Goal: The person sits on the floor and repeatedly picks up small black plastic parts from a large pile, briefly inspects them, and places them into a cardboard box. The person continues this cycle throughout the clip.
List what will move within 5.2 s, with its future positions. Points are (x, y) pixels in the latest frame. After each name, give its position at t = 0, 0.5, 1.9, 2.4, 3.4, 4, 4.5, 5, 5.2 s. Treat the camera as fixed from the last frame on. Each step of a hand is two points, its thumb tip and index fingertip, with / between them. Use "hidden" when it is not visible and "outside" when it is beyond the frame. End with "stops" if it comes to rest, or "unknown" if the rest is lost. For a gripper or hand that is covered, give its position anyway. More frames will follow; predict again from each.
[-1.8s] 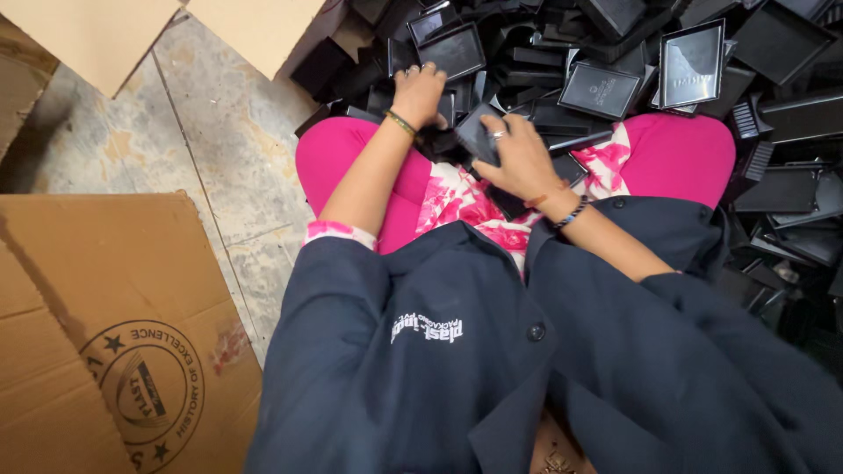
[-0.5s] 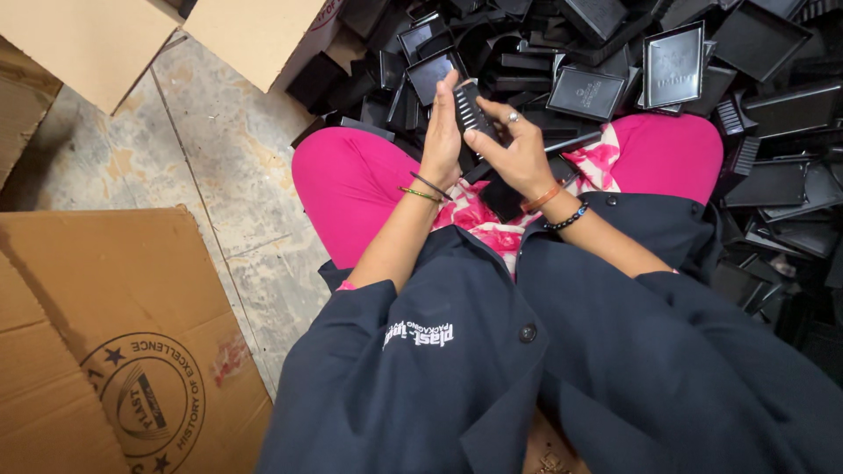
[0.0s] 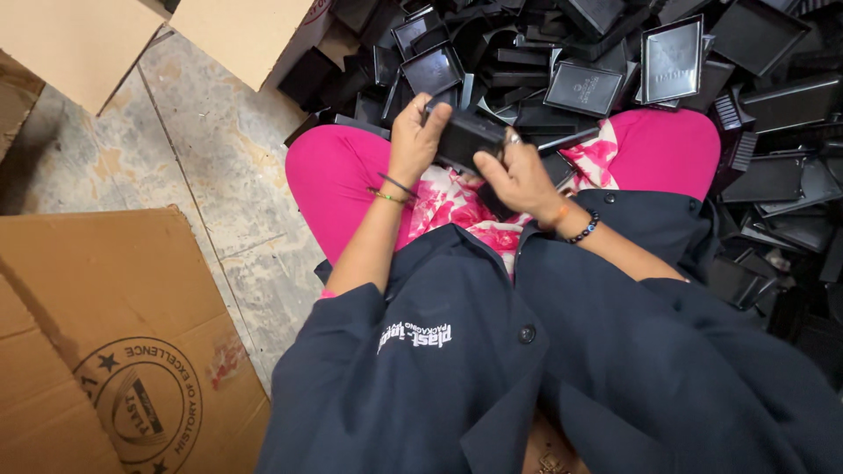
black plastic tray: (431, 71) (431, 71) (461, 94) (460, 97) hidden hidden hidden hidden hidden
black ribbed plastic case half: hidden (469, 95) (483, 108) (480, 107) hidden hidden hidden hidden hidden
black ribbed plastic case half: (591, 12) (591, 12) (591, 12) (591, 12) outside (581, 58) (481, 94) (475, 115) (465, 122)
black plastic tray: hidden hidden hidden hidden hidden (466, 37) (447, 108) (467, 117) (456, 125)
left hand: (449, 99)/(439, 109) (382, 3)/outside (420, 71)/(458, 50) (425, 82)/(454, 54) outside (485, 29)/(468, 26) (417, 78)/(449, 69) (447, 76)/(468, 74) (427, 73)/(461, 88)
right hand: (474, 158)/(476, 142) (470, 110)/(468, 84) (470, 127)/(484, 89) (469, 139)/(481, 103) (560, 21)/outside (552, 81)/(587, 46) (474, 119)/(486, 81) (471, 137)/(479, 98) (463, 153)/(476, 105)

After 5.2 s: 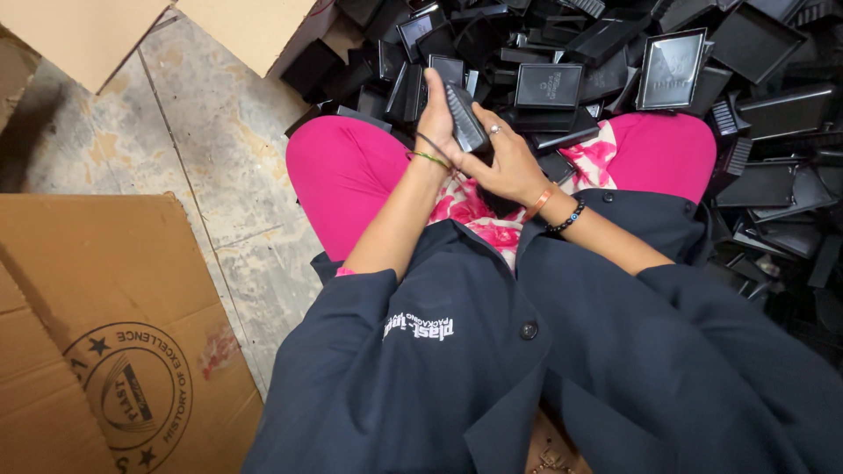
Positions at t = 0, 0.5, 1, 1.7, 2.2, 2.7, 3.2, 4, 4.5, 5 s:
black plastic tray: (457, 124) (470, 136) hidden hidden hidden hidden hidden hidden hidden hidden
black plastic lid with logo: (548, 86) (548, 86) (542, 89) (560, 80) (486, 109) (491, 96) (478, 107) hidden hidden hidden
black plastic tray: hidden hidden hidden (444, 67) (442, 98) (459, 104) (462, 99) hidden hidden hidden
black plastic tray: (447, 74) (447, 74) (447, 74) (447, 74) (447, 74) (447, 74) (447, 74) (447, 74) (463, 88) (451, 82)
glossy black plastic lid with logo: hidden hidden hidden (609, 39) (609, 39) (609, 39) (609, 39) (606, 41) (605, 61) (623, 45)
left hand: (430, 71)/(463, 88) (462, 97)/(443, 103) unknown
right hand: (464, 151)/(478, 104) (483, 141)/(484, 125) (541, 110)/(536, 64) (542, 99)/(561, 67) (468, 133)/(482, 90) (481, 128)/(494, 83) (478, 136)/(491, 88) (569, 71)/(577, 23) (611, 65)/(637, 27) (569, 104)/(584, 57)

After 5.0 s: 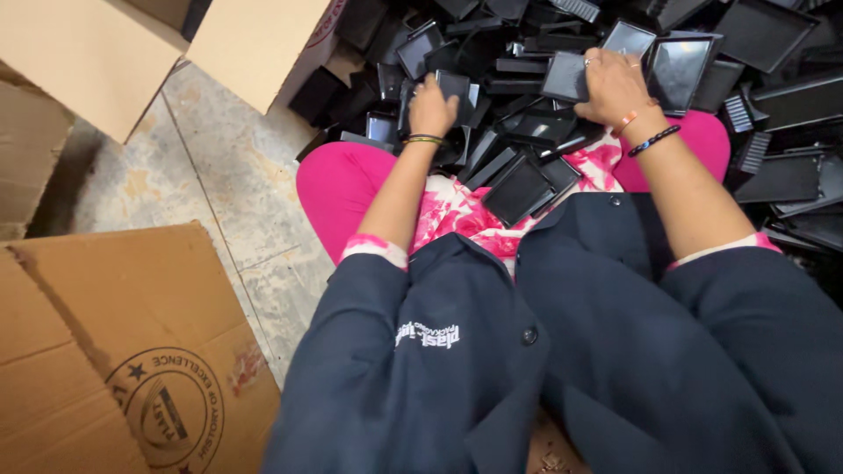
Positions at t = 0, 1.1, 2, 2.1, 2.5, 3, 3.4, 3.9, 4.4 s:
black plastic tray: (452, 95) (456, 115) (474, 128) (470, 126) (470, 140) hidden hidden hidden hidden
black ribbed plastic case half: (609, 87) (477, 103) (484, 125) (480, 123) (474, 128) hidden hidden hidden hidden
black plastic lid with logo: (568, 76) (568, 76) (568, 76) (568, 76) (568, 76) (577, 85) (598, 87) (556, 57) (475, 108)
black plastic tray: hidden hidden hidden hidden hidden hidden outside (478, 91) (461, 112)
left hand: (456, 90)/(430, 67) (426, 82)/(461, 68) (457, 91)/(481, 81) (449, 92)/(474, 83) (465, 111)/(454, 110) outside (457, 7)/outside (451, 63)/(461, 52) (444, 76)/(467, 81)
right hand: (576, 104)/(588, 55) (475, 130)/(486, 89) (489, 148)/(488, 110) (482, 152)/(483, 114) (483, 153)/(485, 136) (593, 109)/(580, 61) (585, 127)/(610, 71) (544, 89)/(547, 51) (475, 137)/(482, 99)

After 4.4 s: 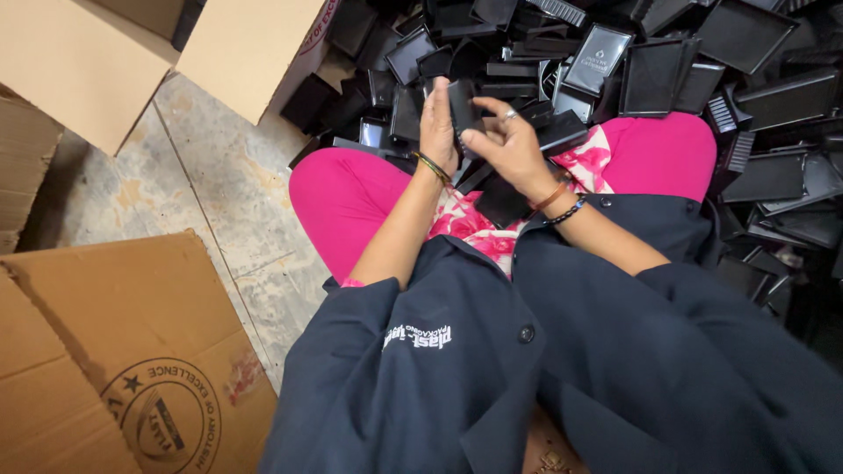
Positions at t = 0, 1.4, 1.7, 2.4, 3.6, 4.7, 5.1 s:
black plastic lid with logo: (465, 113) (427, 63) hidden hidden hidden hidden hidden
black plastic tray: (453, 116) (420, 69) hidden hidden hidden hidden hidden
black ribbed plastic case half: (557, 9) (557, 9) (559, 15) (562, 26) (467, 102) (210, 6) hidden
black plastic tray: hidden hidden (407, 116) (400, 105) (448, 117) (204, 15) hidden
left hand: (435, 80)/(458, 85) (430, 75)/(411, 50) unknown
right hand: (467, 140)/(472, 103) (467, 99)/(470, 69) unknown

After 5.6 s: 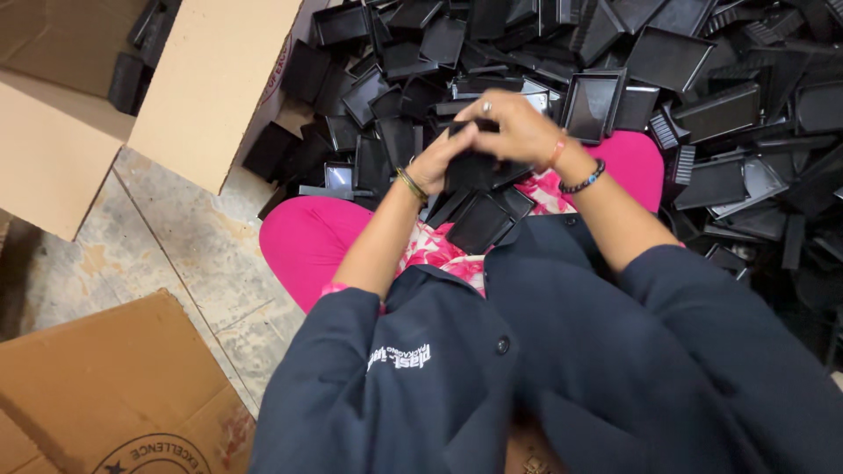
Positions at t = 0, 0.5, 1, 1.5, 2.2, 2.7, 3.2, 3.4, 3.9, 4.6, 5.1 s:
black plastic tray: (472, 151) (433, 160) (427, 151) (433, 142) (147, 39) hidden hidden hidden hidden hidden hidden
black ribbed plastic case half: hidden hidden (441, 137) (437, 132) (151, 34) hidden hidden hidden hidden hidden hidden
black plastic tray: hidden hidden hidden hidden hidden (502, 8) (395, 109) (406, 124) (422, 126) (412, 134) hidden
black ribbed plastic case half: hidden hidden hidden hidden hidden hidden (550, 130) (528, 105) (439, 137) (418, 127) hidden
glossy black plastic tray: (591, 107) (591, 107) (591, 107) (591, 107) (591, 107) (591, 107) (591, 107) (591, 107) (591, 107) (591, 107) (643, 110)
left hand: (459, 131)/(483, 108) (390, 120)/(431, 115) (405, 110)/(444, 106) (382, 112)/(414, 115) (381, 44)/(354, 20) (539, 18)/(541, 3) (350, 115)/(383, 82) (337, 103)/(390, 74) (380, 107)/(429, 93) (424, 130)/(410, 112) (352, 86)/(309, 50)

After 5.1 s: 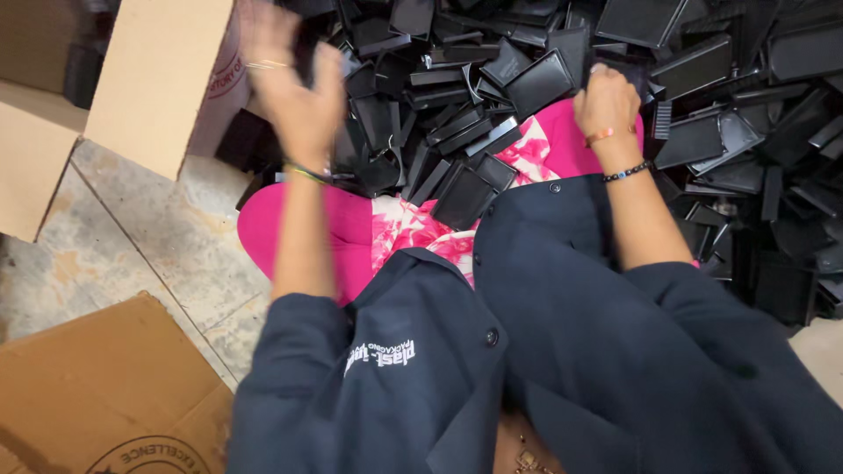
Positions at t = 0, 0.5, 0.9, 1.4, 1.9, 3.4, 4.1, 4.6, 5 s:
glossy black plastic tray: (619, 72) (377, 142) (218, 360) (263, 396) (263, 396) (263, 396) (263, 396) (263, 396) hidden
black plastic tray: hidden hidden hidden hidden (579, 120) (586, 113) (593, 117) (460, 137) (416, 149)
black plastic tray: hidden hidden hidden hidden outside (402, 125) (158, 55) hidden hidden
black ribbed plastic case half: hidden hidden hidden hidden hidden (419, 136) (164, 50) hidden hidden
left hand: (322, 66)/(274, 29) (384, 142)/(368, 122) (231, 360)/(218, 365) (242, 225)/(216, 225) (496, 6)/outside (361, 112)/(385, 80) (186, 55)/(132, 47) (444, 116)/(467, 99) (371, 131)/(405, 99)
right hand: (581, 93)/(596, 78) (456, 120)/(449, 89) (518, 97)/(521, 81) (473, 153)/(475, 139) (570, 126)/(577, 110) (414, 169)/(412, 117) (517, 118)/(544, 71) (474, 127)/(467, 121) (612, 92)/(656, 82)

